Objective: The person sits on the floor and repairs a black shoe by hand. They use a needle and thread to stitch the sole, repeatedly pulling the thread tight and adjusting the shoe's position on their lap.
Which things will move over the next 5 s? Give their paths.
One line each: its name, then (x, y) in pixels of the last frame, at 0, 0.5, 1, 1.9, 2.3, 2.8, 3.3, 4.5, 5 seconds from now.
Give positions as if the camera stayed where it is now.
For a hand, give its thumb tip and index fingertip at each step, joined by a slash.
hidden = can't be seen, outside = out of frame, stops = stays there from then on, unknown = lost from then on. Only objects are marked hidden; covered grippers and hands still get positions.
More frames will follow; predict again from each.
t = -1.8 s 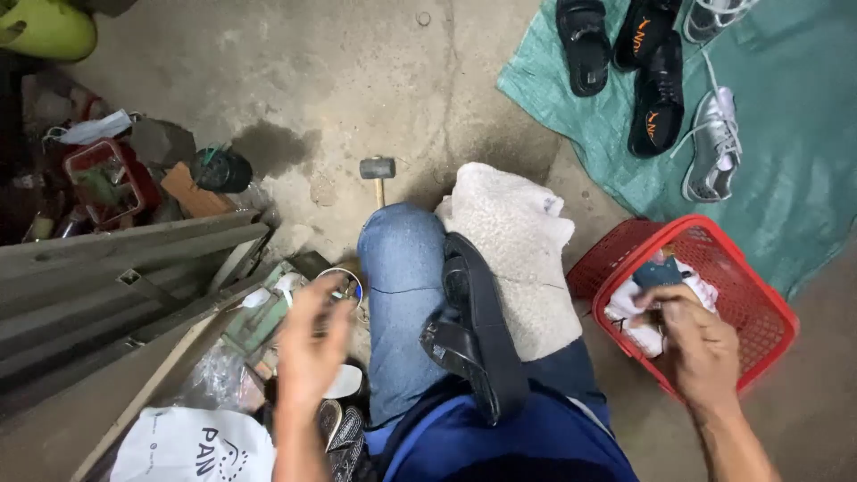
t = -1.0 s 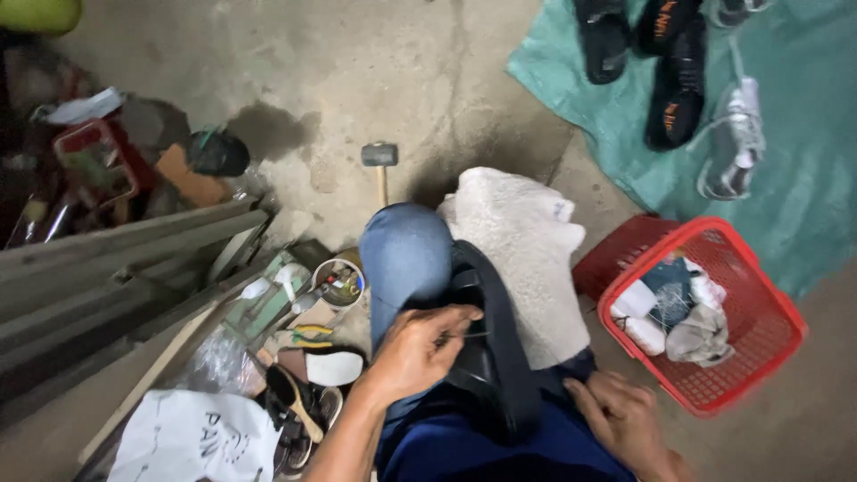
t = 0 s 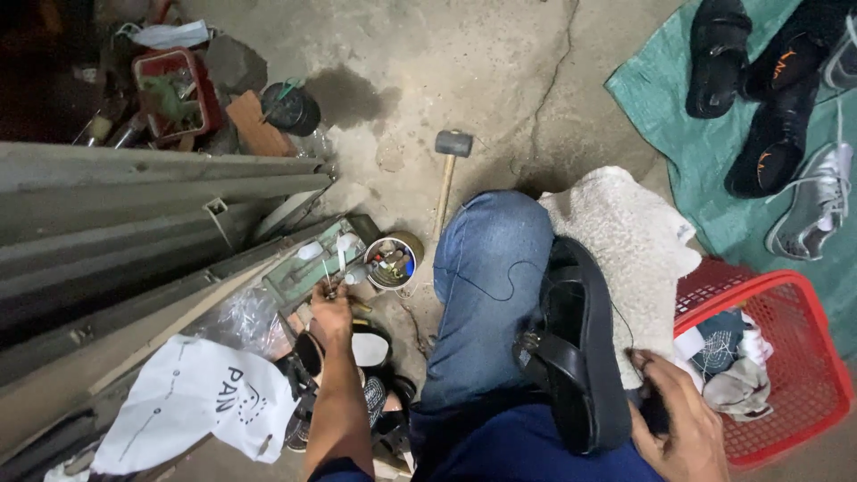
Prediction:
black sandal: (578, 345) (578, 345) (578, 345) (578, 345) (578, 345) (578, 345) (578, 345) (578, 345) (643, 362)
stitching awl: (328, 281) (318, 282) (365, 315) (662, 288) (672, 284) (638, 300) (619, 290) (500, 290) (577, 337)
white wax stick: (341, 256) (326, 260) (384, 273) (627, 257) (602, 255) (581, 250) (541, 258) (724, 150) (724, 150)
left hand: (343, 281)/(330, 280) (331, 282)/(331, 287) (377, 301)/(372, 296) (636, 315)/(660, 291) (645, 311)/(674, 285) (616, 328)/(635, 304) (594, 311)/(615, 292) (498, 316)/(495, 296) (569, 338)/(574, 327)
right hand: (628, 403)/(645, 365) (628, 394)/(638, 362) (632, 336)/(638, 312) (672, 293)/(639, 296) (661, 297)/(648, 324) (660, 286)/(632, 290) (642, 305)/(614, 315) (666, 382)/(697, 345) (656, 470)/(690, 341)

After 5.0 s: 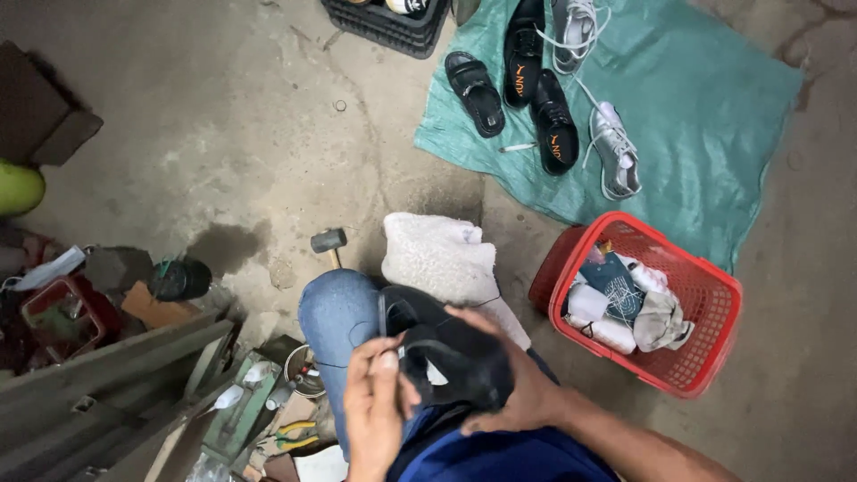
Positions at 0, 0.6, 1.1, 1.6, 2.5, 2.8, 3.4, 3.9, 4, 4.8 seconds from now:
black sandal: (446, 348) (493, 314) (496, 314) (497, 320) (459, 343) (460, 318) (460, 324) (421, 359) (421, 369) (390, 419)
stitching awl: (399, 355) (380, 355) (431, 339) (435, 337) (422, 309) (418, 303) (420, 314) hidden hidden hidden
left hand: (390, 359)/(397, 347) (385, 379)/(378, 344) (438, 348)/(442, 311) (439, 349)/(444, 311) (402, 328)/(429, 302) (407, 315)/(428, 299) (420, 323)/(422, 307) (364, 357)/(377, 353) (365, 365)/(373, 355) (343, 412)/(350, 406)
right hand: (466, 433)/(457, 315) (544, 322)/(527, 300) (543, 325)/(527, 296) (545, 333)/(540, 306) (478, 411)/(472, 325) (484, 370)/(471, 318) (478, 360)/(464, 326) (426, 429)/(400, 399) (425, 439)/(396, 411) (425, 383)/(403, 325)

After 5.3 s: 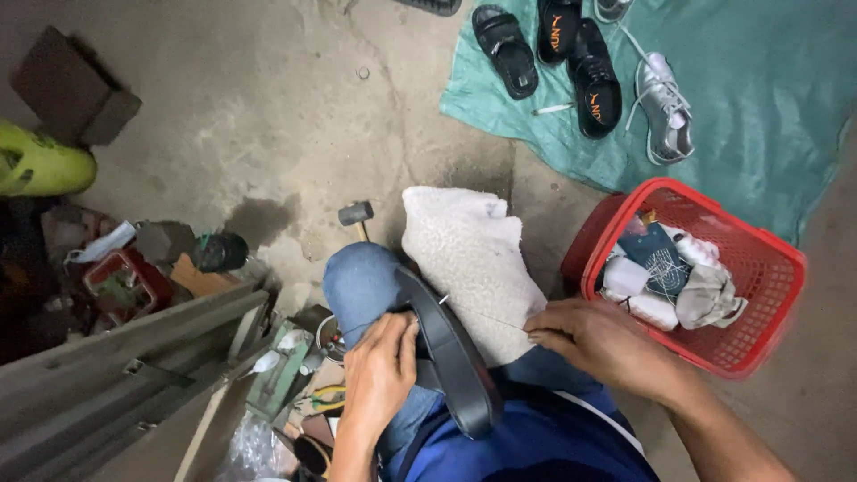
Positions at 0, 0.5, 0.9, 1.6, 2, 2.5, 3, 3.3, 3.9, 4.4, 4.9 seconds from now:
black sandal: (446, 351) (450, 353) (448, 346) (443, 328) (443, 330) (443, 330) (443, 330) (442, 322) (456, 324) (458, 322) (451, 333)
stitching awl: (420, 319) (422, 321) (424, 327) (416, 316) (377, 341) (361, 341) (399, 321) (387, 348) (405, 288) (431, 304) (314, 384)
black thread: (502, 323) (460, 298) (461, 305) (471, 300) (403, 324) (390, 321) (390, 323) (368, 327) (389, 306) (360, 331) (381, 338)
left hand: (412, 327)/(413, 330) (417, 330)/(413, 336) (415, 334)/(414, 340) (434, 334)/(401, 327) (403, 346)/(369, 333) (379, 338)/(350, 364) (410, 317)/(409, 310) (408, 341)/(400, 364) (411, 290)/(408, 292) (441, 303)/(437, 287) (319, 382)/(320, 393)
right hand: (531, 339)/(527, 338) (474, 307)/(459, 296) (465, 315)/(449, 298) (485, 302)/(460, 266) (462, 299)/(450, 267) (526, 357)/(511, 361) (448, 436)/(450, 322) (466, 388)/(435, 340) (502, 371)/(456, 336) (506, 370)/(460, 339) (474, 396)/(440, 358)

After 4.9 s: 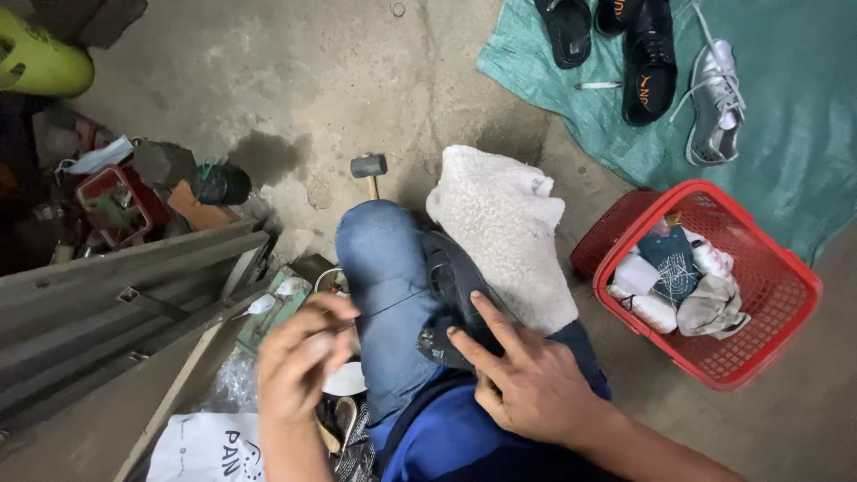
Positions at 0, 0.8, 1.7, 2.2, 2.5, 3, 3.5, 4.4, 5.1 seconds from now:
black sandal: (465, 308) (475, 317) (475, 317) (515, 295) (519, 305) (526, 298) (526, 298) (521, 311) (485, 325)
stitching awl: (321, 341) (419, 298) (434, 320) (431, 321) (387, 300) (467, 321) (474, 317) (467, 295) (458, 281)
black thread: (395, 304) (504, 284) (371, 278) (370, 298) (375, 298) (384, 299) (387, 297) (383, 292) (533, 313)
left hand: (328, 341)/(327, 351) (420, 304)/(423, 287) (432, 316)/(451, 291) (458, 311)/(469, 293) (391, 331)/(392, 303) (474, 334)/(486, 299) (476, 332)/(490, 298) (445, 325)/(468, 290) (438, 294)/(467, 273)
right hand: (482, 376)/(453, 333) (653, 303)/(654, 342) (532, 355)/(560, 371) (610, 300)/(590, 282) (589, 305)/(576, 294) (602, 296)/(587, 289) (602, 296)/(592, 290) (552, 366)/(561, 304) (479, 425)/(516, 305)

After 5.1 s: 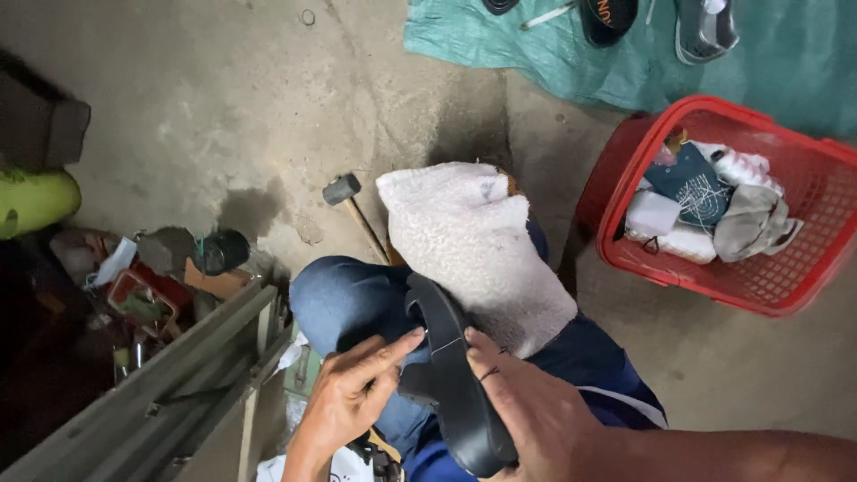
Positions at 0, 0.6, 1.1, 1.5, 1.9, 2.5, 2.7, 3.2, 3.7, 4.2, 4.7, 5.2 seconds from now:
black sandal: (455, 378) (462, 374) (420, 397) (385, 428) (412, 378) (421, 387) (432, 382) (445, 373) (451, 366) (463, 361) (460, 349) (460, 349)
stitching awl: (412, 343) (417, 341) hidden hidden hidden hidden (397, 385) (409, 370) (407, 367) (400, 374) (365, 390) (369, 380)
black thread: (490, 368) (508, 364) (436, 429) outside (453, 427) (415, 364) (415, 364) (411, 402) (428, 344) (426, 334) (345, 360) (262, 427)
left hand: (396, 364)/(420, 332) (418, 347)/(429, 324) (375, 370)/(381, 359) (346, 408)/(359, 390) (367, 400)/(384, 383) (380, 394)/(394, 379) (387, 390)/(401, 376) (403, 379)/(404, 381) (420, 394)/(419, 365) (436, 382)/(388, 380) (382, 390)/(354, 411) (393, 379)/(389, 355)
right hand: outside/(477, 353) outside/(477, 365) (412, 476)/(385, 439) outside (553, 343)/(533, 354) (453, 370)/(407, 345) (445, 373)/(420, 347) (497, 387)/(489, 399) (460, 361)/(447, 334) (480, 358)/(453, 344) (506, 347)/(483, 341) outside/(501, 465)

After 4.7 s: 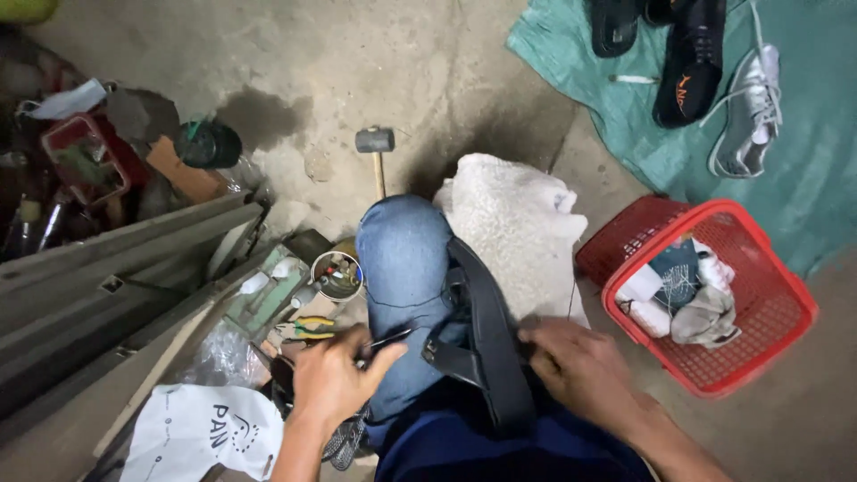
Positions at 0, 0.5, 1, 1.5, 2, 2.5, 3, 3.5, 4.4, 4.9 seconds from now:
black sandal: (485, 335) (485, 335) (486, 336) (490, 337) (494, 346) (494, 346) (494, 346) (494, 346) (501, 343) (547, 328)
stitching awl: (382, 343) (414, 334) (421, 388) (445, 339) (300, 386) (415, 338) (430, 347) (439, 349) (450, 358) (425, 355)
black thread: (422, 305) (395, 339) (388, 339) (400, 328) (411, 363) (541, 334) (558, 344) (468, 358) (411, 335) hidden
left hand: (403, 348)/(360, 360) (443, 340)/(440, 317) (449, 370)/(425, 393) (440, 332)/(450, 305) (327, 395)/(328, 396) (438, 336)/(441, 305) (441, 344)/(465, 332) (453, 346)/(473, 336) (454, 354)/(480, 335) (458, 342)/(466, 321)
right hand: (543, 348)/(525, 335) (608, 472)/(576, 447) (492, 419)/(485, 352) (494, 425)/(520, 354) (622, 330)/(612, 352) (562, 332)/(561, 297) (535, 344)/(557, 364) (618, 416)/(621, 440) (522, 456)/(572, 411) (639, 340)/(604, 346)

